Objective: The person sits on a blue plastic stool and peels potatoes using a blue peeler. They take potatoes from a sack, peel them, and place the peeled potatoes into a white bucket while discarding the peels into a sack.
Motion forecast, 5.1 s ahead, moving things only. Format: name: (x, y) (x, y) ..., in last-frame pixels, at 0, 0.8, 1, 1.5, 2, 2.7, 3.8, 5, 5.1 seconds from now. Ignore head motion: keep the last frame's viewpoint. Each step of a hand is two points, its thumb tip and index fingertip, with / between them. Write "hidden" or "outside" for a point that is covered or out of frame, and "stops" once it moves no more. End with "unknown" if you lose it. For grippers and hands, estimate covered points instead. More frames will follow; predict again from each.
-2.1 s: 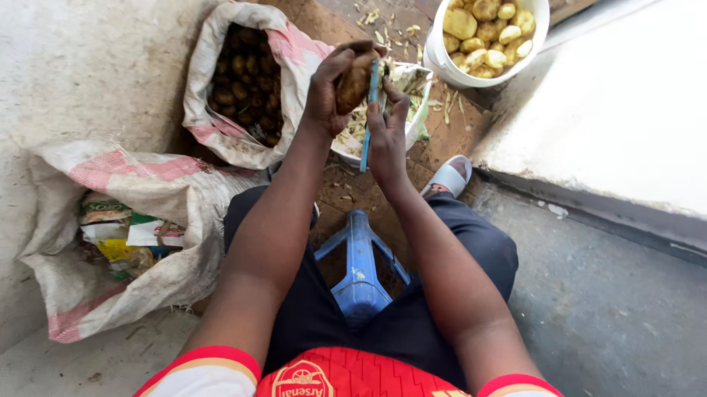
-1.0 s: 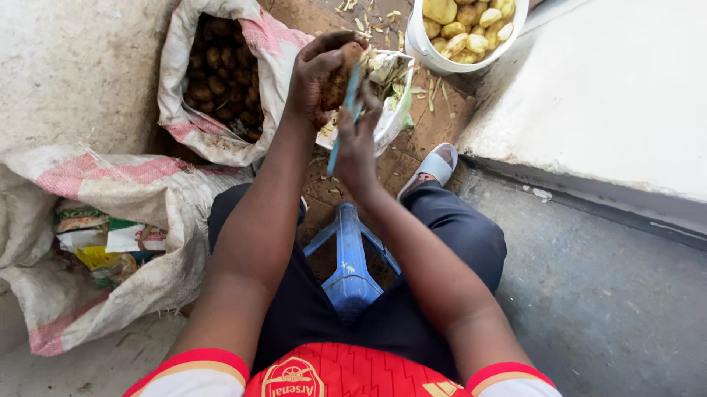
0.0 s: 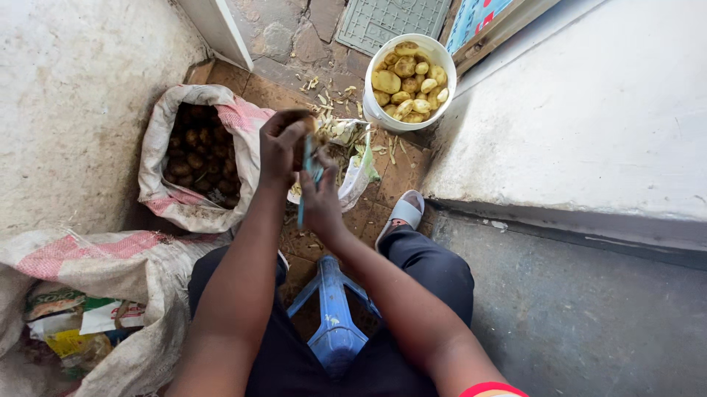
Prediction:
blue peeler: (305, 176) (293, 190) (305, 174) (317, 174) (315, 165) (290, 200) (289, 201) (286, 202) (295, 193)
large oval potato: (302, 141) (267, 131) (299, 137) (304, 155) (302, 146) (281, 132) (269, 129) (273, 138) (269, 140)
left hand: (305, 127)/(307, 116) (255, 119)/(262, 108) (286, 122)/(296, 111) (307, 133)/(312, 127) (305, 125)/(308, 117) (273, 113)/(274, 103) (251, 111)/(260, 103) (252, 118)/(247, 129) (251, 120)/(251, 128)
right hand: (300, 177)/(312, 168) (293, 191)/(297, 181) (303, 179)/(312, 162) (314, 173)/(322, 162) (314, 166)/(320, 154) (290, 197)/(298, 184) (289, 198)/(294, 184) (285, 199)/(291, 189) (297, 188)/(301, 176)

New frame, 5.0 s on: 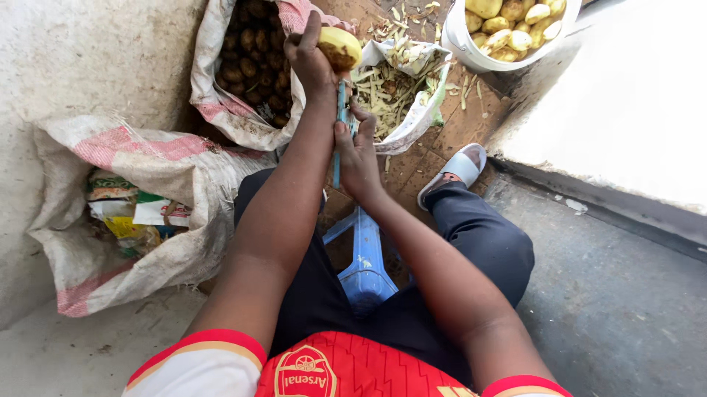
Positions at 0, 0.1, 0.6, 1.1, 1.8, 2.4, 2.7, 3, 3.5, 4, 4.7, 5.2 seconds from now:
blue peeler: (340, 130) (353, 122) (355, 113) (345, 115) (374, 100) (343, 123) (384, 97) (362, 117) (378, 102) (381, 90) (337, 130) (356, 112)
large oval potato: (337, 49) (332, 50) (348, 53) (343, 53) (337, 46) (338, 27) (364, 57) (344, 33) (356, 46) (363, 52) (327, 30) (329, 42)
left hand: (317, 17)/(308, 31) (315, 19)/(313, 31) (335, 33)/(337, 40) (315, 17)/(314, 29) (303, 27)/(305, 34) (329, 34)/outside (354, 53)/(368, 21) (336, 38)/(350, 5) (352, 51)/(363, 19) (363, 25)/(370, 23) (328, 2)/outside (336, 26)/(311, 9)
right hand: (341, 126)/(349, 115) (356, 115)/(363, 102) (357, 112)/(362, 105) (345, 116)/(355, 100) (375, 97)/(375, 81) (351, 124)/(356, 108) (382, 97)/(386, 81) (361, 112)/(364, 99) (374, 97)/(379, 81) (381, 88)/(386, 75) (338, 123)/(343, 115) (352, 111)/(359, 104)

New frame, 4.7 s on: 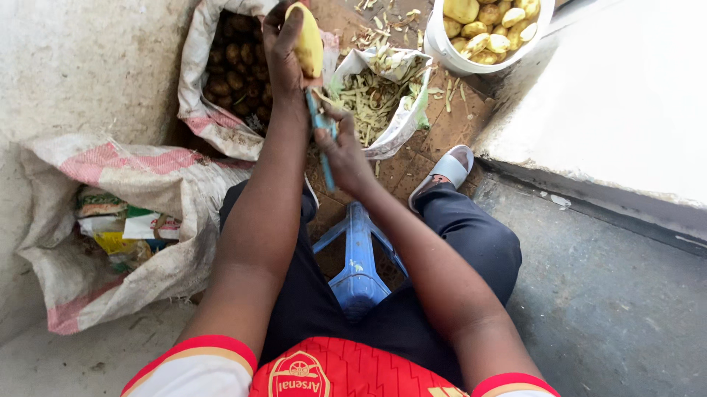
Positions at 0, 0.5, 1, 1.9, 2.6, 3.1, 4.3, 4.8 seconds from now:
blue peeler: (320, 137) (339, 119) (319, 138) (320, 138) (329, 130) (342, 122) (403, 95) (395, 100)
large oval potato: (306, 41) (310, 52) (315, 53) (303, 55) (306, 46) (310, 51) hidden hidden
left hand: (305, 15)/(296, 5) (316, 37)/(290, 21) (303, 37)/(301, 24) (293, 24)/(298, 29) (277, 13)/(294, 9) (292, 38)/(314, 24) unknown
right hand: (321, 130)/(326, 122) (334, 118)/(342, 111) (321, 135)/(329, 120) (323, 135)/(329, 125) (328, 130)/(330, 113) (343, 120)/(344, 103) (403, 97)/(413, 72) (390, 102)/(406, 84)

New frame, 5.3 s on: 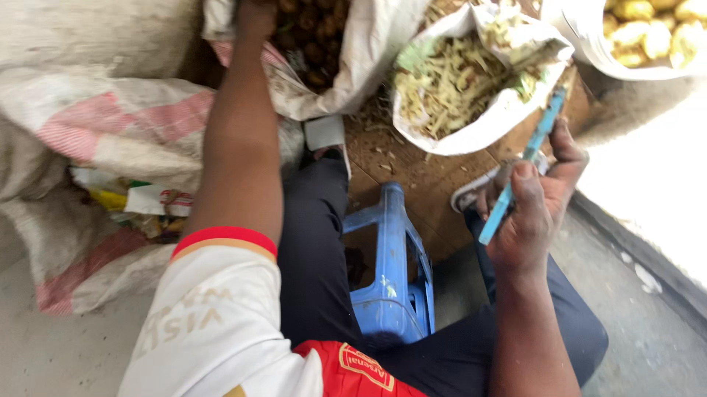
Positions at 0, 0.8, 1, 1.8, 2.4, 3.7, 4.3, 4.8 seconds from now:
blue peeler: (525, 163) (544, 148) (562, 167) (506, 165) (479, 158) (466, 187) (478, 176) (442, 166)
small potato: hidden outside (466, 82) (515, 99) (533, 98) (487, 56) (515, 113) (513, 94)
left hand: outside (378, 30)/outside (480, 117)/(485, 66) (544, 20)/(535, 54) (570, 20)/(560, 68) outside/(492, 16) (545, 17)/(554, 83) (538, 19)/(539, 62)
right hand: (521, 171)/(553, 135) (550, 157)/(580, 131) (558, 176)/(612, 139) (510, 168)/(535, 138) (483, 170)/(499, 143) (471, 183)/(473, 167) (484, 175)/(496, 165) (442, 171)/(462, 151)

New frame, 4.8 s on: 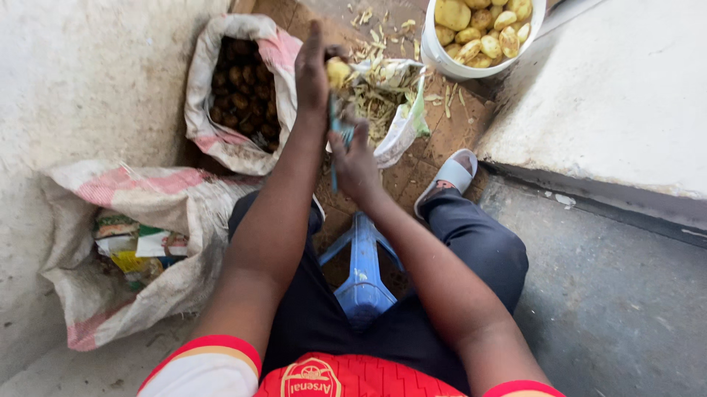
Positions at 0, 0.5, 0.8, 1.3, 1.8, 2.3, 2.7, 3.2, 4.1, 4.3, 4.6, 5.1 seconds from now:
blue peeler: (336, 139) (326, 149) (340, 129) (335, 147) (342, 141) (349, 133) (351, 126) (325, 145) (345, 131) (324, 146) (354, 120) (323, 147)
small potato: (337, 73) (321, 73) (335, 80) (314, 74) (317, 77) (321, 74) (326, 79) (321, 75) (318, 77) (319, 72) (340, 71) (321, 74)
left hand: (318, 30)/(344, 54) (273, 23)/(318, 45) (282, 25)/(335, 55) (248, 28)/(316, 48) (259, 36)/(318, 56) (295, 31)/(308, 31) (293, 32)/(321, 50) (290, 28)/(323, 50) (286, 33)/(307, 58) (294, 22)/(319, 46) (336, 67)/(333, 50) (287, 29)/(313, 53)
right hand: (333, 139)/(347, 128) (323, 147)/(332, 131) (337, 128)/(348, 115) (333, 143)/(335, 130) (337, 133)/(343, 128) (347, 125)/(349, 107) (351, 115)/(351, 103) (321, 145)/(334, 130) (344, 125)/(345, 114) (322, 146)/(328, 127) (357, 115)/(362, 95) (322, 149)/(331, 131)

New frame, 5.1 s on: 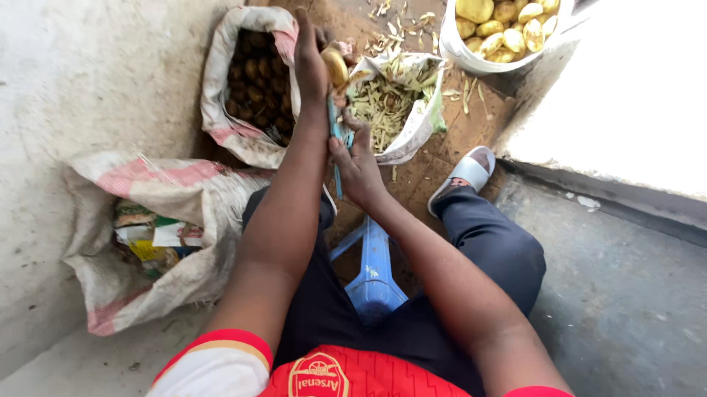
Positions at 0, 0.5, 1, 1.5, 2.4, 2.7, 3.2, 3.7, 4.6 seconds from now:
blue peeler: (336, 143) (371, 116) (362, 117) (353, 117) (365, 115) (346, 125) (335, 140) (338, 142) (340, 133)
small potato: (335, 68) (336, 73) (345, 76) (341, 80) (337, 64) (347, 59) (323, 59) (326, 63) (327, 77)
left hand: (300, 22)/(327, 47) (336, 41)/(338, 49) (325, 24)/(347, 51) (327, 25)/(347, 53) (306, 17)/(334, 43) (322, 17)/(357, 40) (279, 16)/(318, 18) (283, 25)/(309, 40) (299, 48)/(337, 74)
right hand: (335, 146)/(344, 127) (374, 111)/(379, 93) (367, 114)/(373, 95) (349, 119)/(362, 100) (366, 112)/(373, 93) (342, 128)/(352, 119) (329, 140)/(339, 124) (333, 141)/(340, 129) (340, 132)/(344, 118)

